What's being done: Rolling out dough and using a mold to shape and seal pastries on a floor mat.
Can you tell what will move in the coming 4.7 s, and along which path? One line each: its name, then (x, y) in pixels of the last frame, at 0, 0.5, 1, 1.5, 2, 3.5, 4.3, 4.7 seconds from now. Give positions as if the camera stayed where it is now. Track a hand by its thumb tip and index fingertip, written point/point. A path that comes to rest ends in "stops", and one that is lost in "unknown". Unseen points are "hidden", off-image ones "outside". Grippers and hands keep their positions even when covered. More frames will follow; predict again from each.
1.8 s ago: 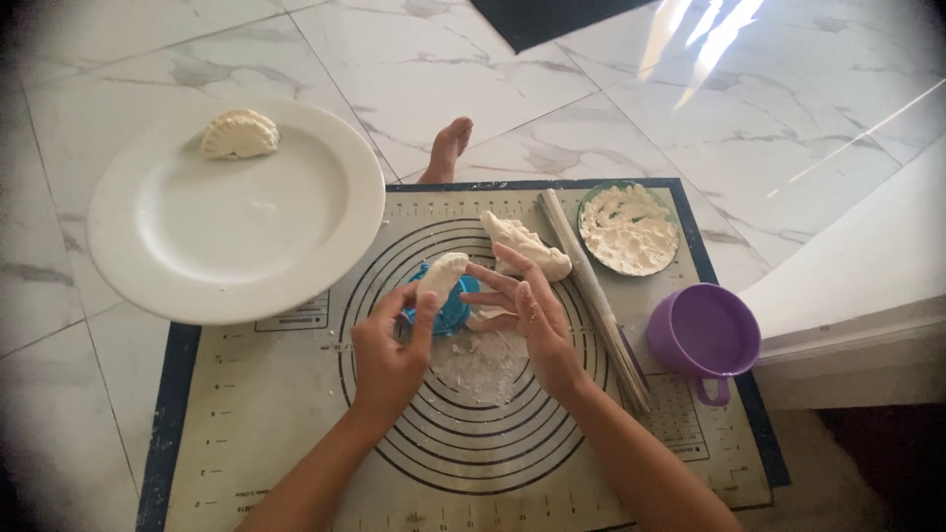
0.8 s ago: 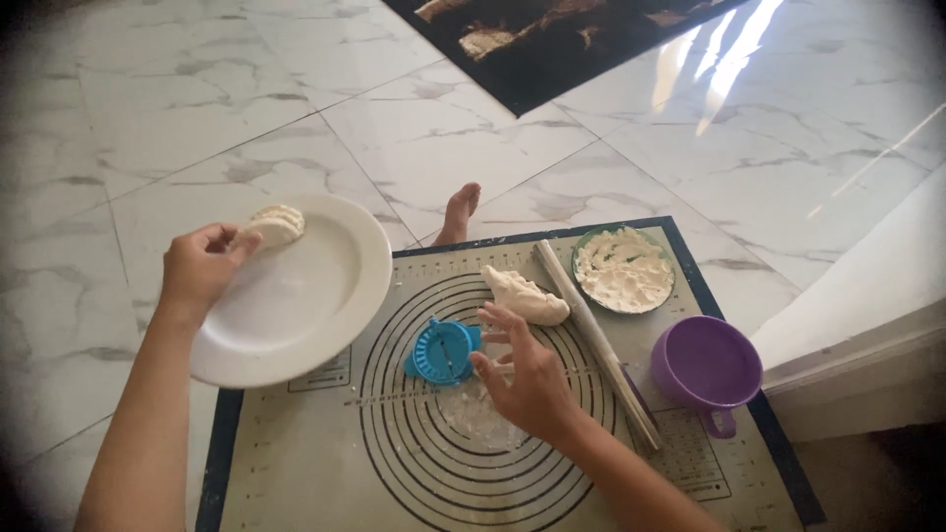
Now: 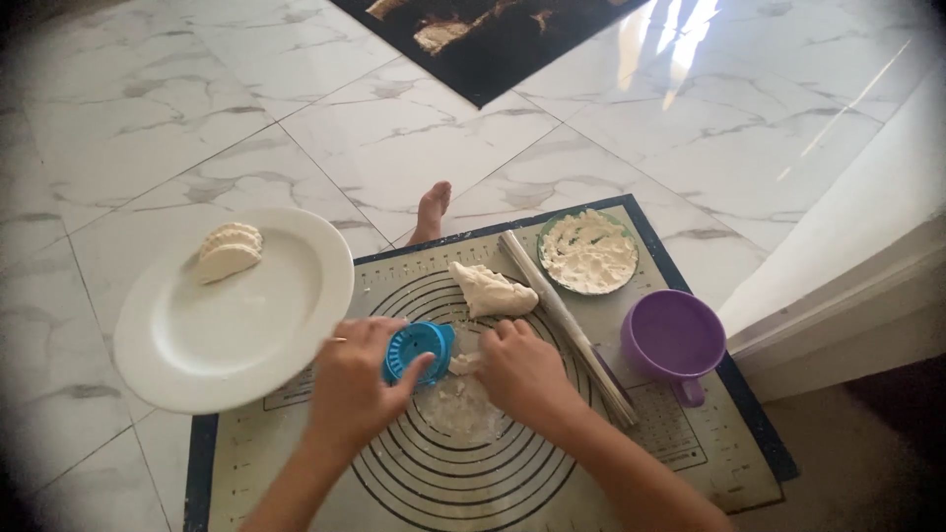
blue dumpling mold: (418, 353) (424, 368) (371, 340) (366, 330) (370, 323) stops
small piece of scrap dough: (466, 364) (471, 359) (463, 345) (446, 336) (443, 351) stops
left hand: (426, 356)/(401, 322) (434, 370)/(399, 336) (378, 337)/(365, 340) (356, 332)/(339, 330) (377, 334)/(335, 308) (406, 343)/(362, 304) stops
right hand: (480, 372)/(495, 351) (484, 370)/(485, 339) (474, 357)/(475, 338) (458, 338)/(461, 326) (505, 315)/(515, 269) (489, 299)/(492, 276) (495, 298)/(498, 278) (497, 302)/(500, 283)

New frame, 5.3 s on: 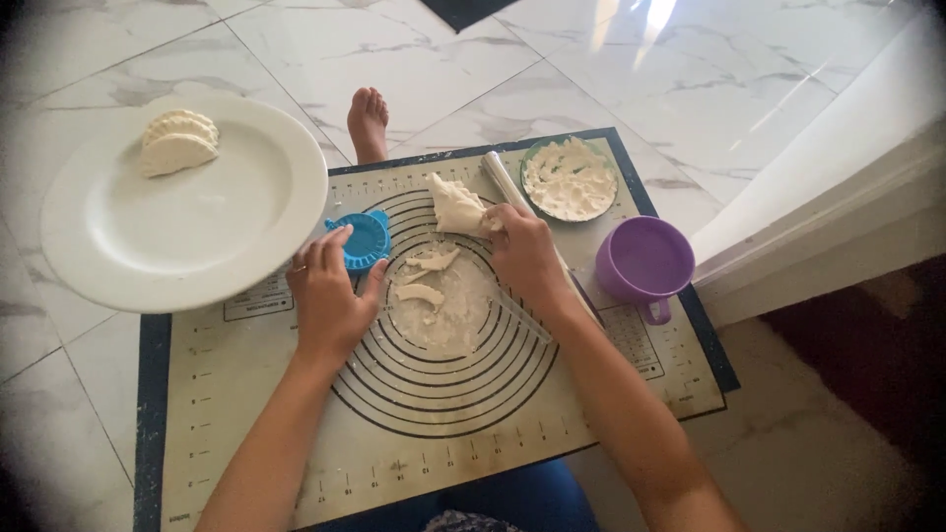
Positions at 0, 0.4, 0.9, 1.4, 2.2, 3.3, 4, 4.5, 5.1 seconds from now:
small piece of scrap dough: (427, 275) (427, 275) (424, 281) (413, 286) stops
left hand: (387, 262)/(351, 225) (419, 304)/(408, 253) (424, 301)/(425, 255) (428, 330)/(418, 263) (420, 326)/(413, 274) (409, 316)/(402, 284) (412, 295)/(402, 284) (397, 296)/(397, 284) (405, 303)/(408, 281)
right hand: (486, 226)/(481, 216) (485, 226)/(481, 219) (466, 223)/(464, 213) (456, 292)/(431, 257) (652, 274)/(636, 256) (410, 308)/(397, 278) (416, 282)/(406, 280) (421, 302)/(402, 271) (417, 299)/(418, 293)

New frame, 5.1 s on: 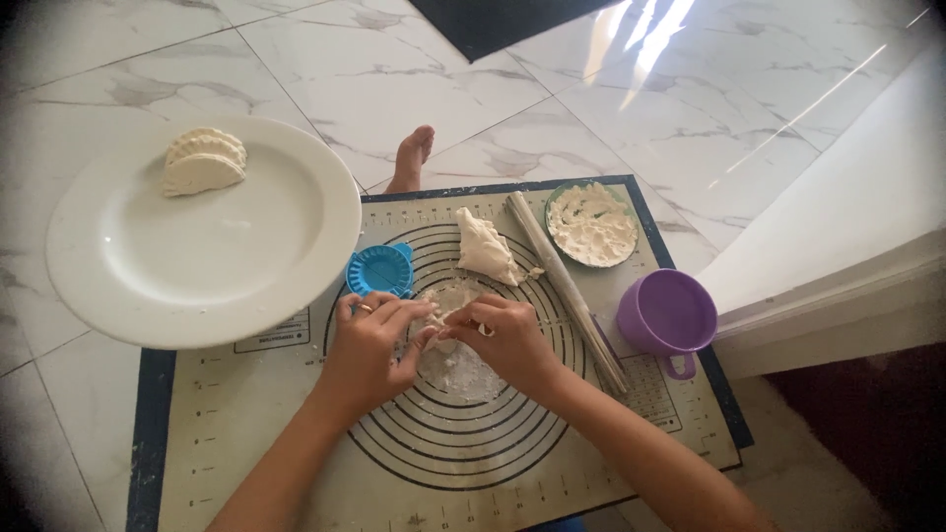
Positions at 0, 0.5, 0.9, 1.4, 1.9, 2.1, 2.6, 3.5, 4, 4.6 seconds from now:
left hand: (431, 333)/(434, 310) (437, 344)/(433, 311) (446, 354)/(429, 294) (448, 384)/(430, 288) (459, 353)/(434, 286) (454, 366)/(433, 290) (448, 361)/(429, 284) (430, 318)/(421, 309) (434, 329)/(418, 292) (451, 368)/(422, 292)
right hand: (447, 332)/(448, 325) (450, 326)/(456, 319) (472, 330)/(448, 324) (529, 284)/(525, 272) (463, 325)/(450, 308) (456, 381)/(437, 314) (454, 358)/(435, 304) (442, 314)/(432, 303) (452, 315)/(439, 298) (463, 339)/(449, 285)

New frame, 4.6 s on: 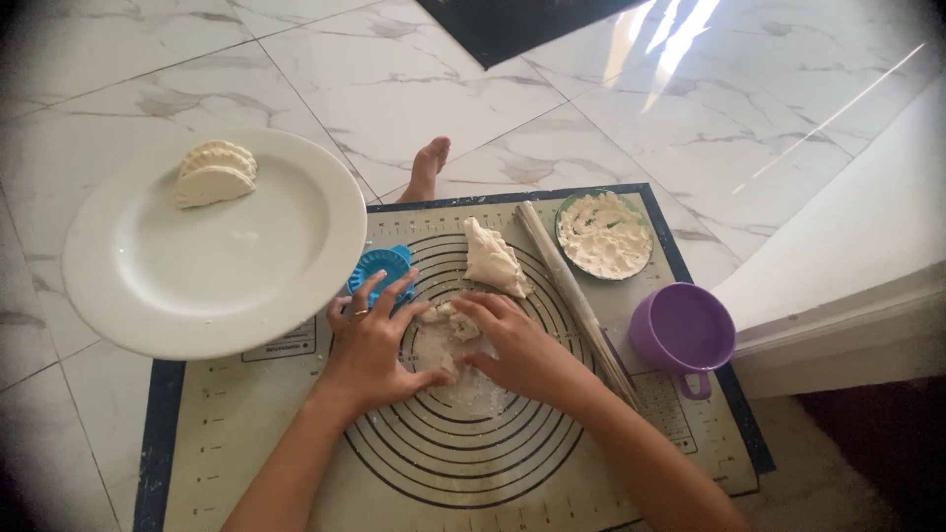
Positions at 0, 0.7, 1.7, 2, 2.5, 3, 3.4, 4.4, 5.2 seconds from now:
small piece of scrap dough: (449, 322) (446, 326) (436, 338) (426, 323) (428, 318) (428, 323) (442, 333) stops
left hand: (454, 382)/(426, 305) (452, 346)/(433, 326) (432, 362)/(429, 311) (434, 341)/(429, 304) (436, 320)/(425, 297) (433, 339)/(419, 291) (451, 359)/(427, 304) (441, 338)/(427, 323) (443, 330)/(429, 325)
right hand: (464, 354)/(451, 300) (449, 328)/(446, 309) (443, 349)/(425, 312) (441, 334)/(427, 312) (438, 317)/(430, 308) (476, 354)/(442, 314) (462, 332)/(451, 318) (445, 331)/(437, 321) (462, 336)/(443, 322)

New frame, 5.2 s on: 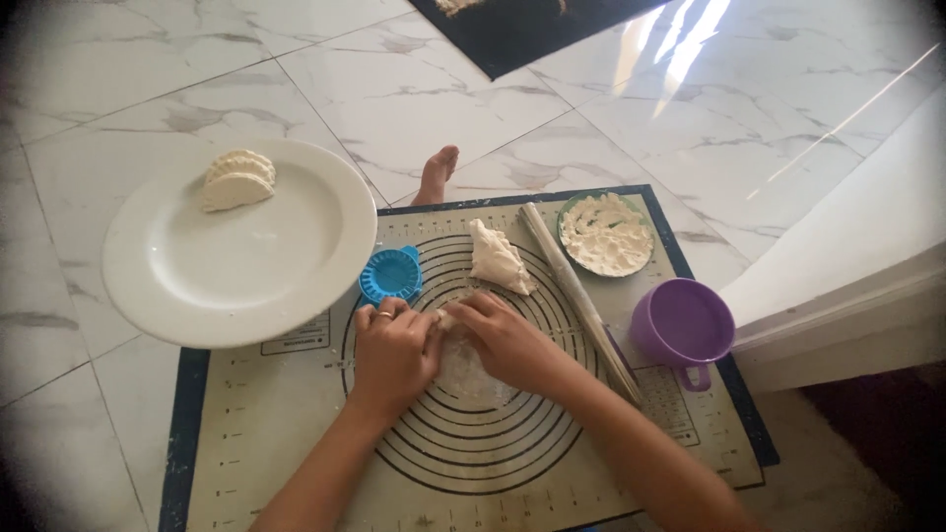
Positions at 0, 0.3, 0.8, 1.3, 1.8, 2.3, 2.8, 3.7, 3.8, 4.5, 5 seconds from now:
small piece of scrap dough: (445, 321) (449, 326) (449, 342) stops
left hand: (448, 323)/(435, 319) (455, 344)/(437, 315) (457, 345)/(460, 316) (446, 323)/(443, 310) (434, 310)/(435, 309) (463, 338)/(456, 325) (442, 323)/(443, 312) (448, 324)/(445, 313) (444, 321)/(441, 312) (454, 326)/(452, 319) (418, 309)/(419, 287)
right hand: (466, 328)/(447, 314) (484, 327)/(470, 326) (469, 336)/(461, 330) (476, 327)/(457, 310) (474, 327)/(454, 302) (459, 332)/(448, 304) (505, 288)/(467, 279) (529, 282)/(464, 279) (526, 283)/(460, 282) (525, 317)/(450, 280) (551, 272)/(454, 294)

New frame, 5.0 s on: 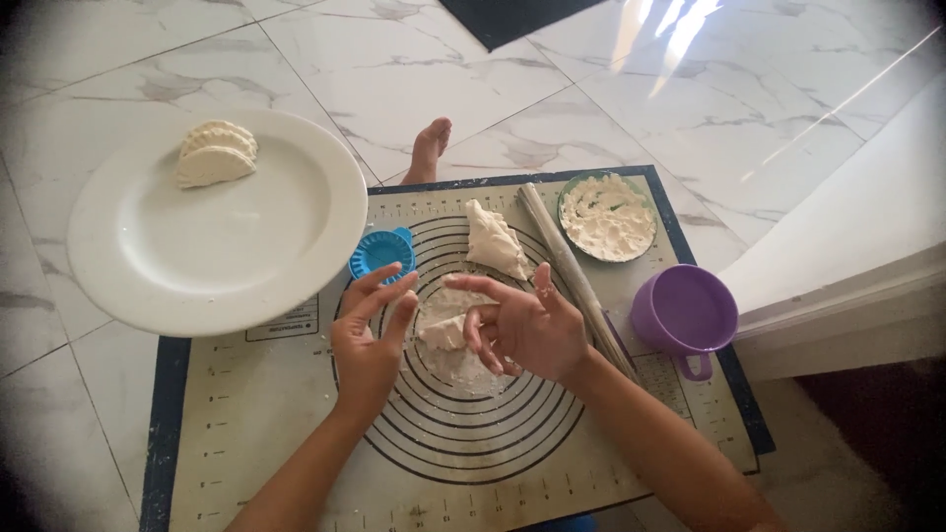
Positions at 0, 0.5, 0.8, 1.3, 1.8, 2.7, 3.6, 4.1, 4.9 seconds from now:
small piece of scrap dough: (443, 332) (443, 332) (443, 332) (443, 332) (465, 323) (470, 315) (443, 320) (448, 307) (442, 299)
left hand: (415, 297)/(415, 274) (438, 321)/(438, 310) (415, 308)/(421, 310) (432, 316)/(434, 317) (472, 331)/(458, 300) (461, 323)/(457, 314) (447, 331)/(438, 307) (441, 307)/(432, 309) (433, 304)/(439, 280)
right hand: (554, 260)/(452, 282) (546, 265)/(443, 313) (548, 263)/(438, 312) (538, 264)/(439, 309) (540, 251)/(526, 254) (685, 290)/(685, 287) (456, 323)/(440, 303) (458, 316)/(450, 305) (454, 300)/(446, 294)

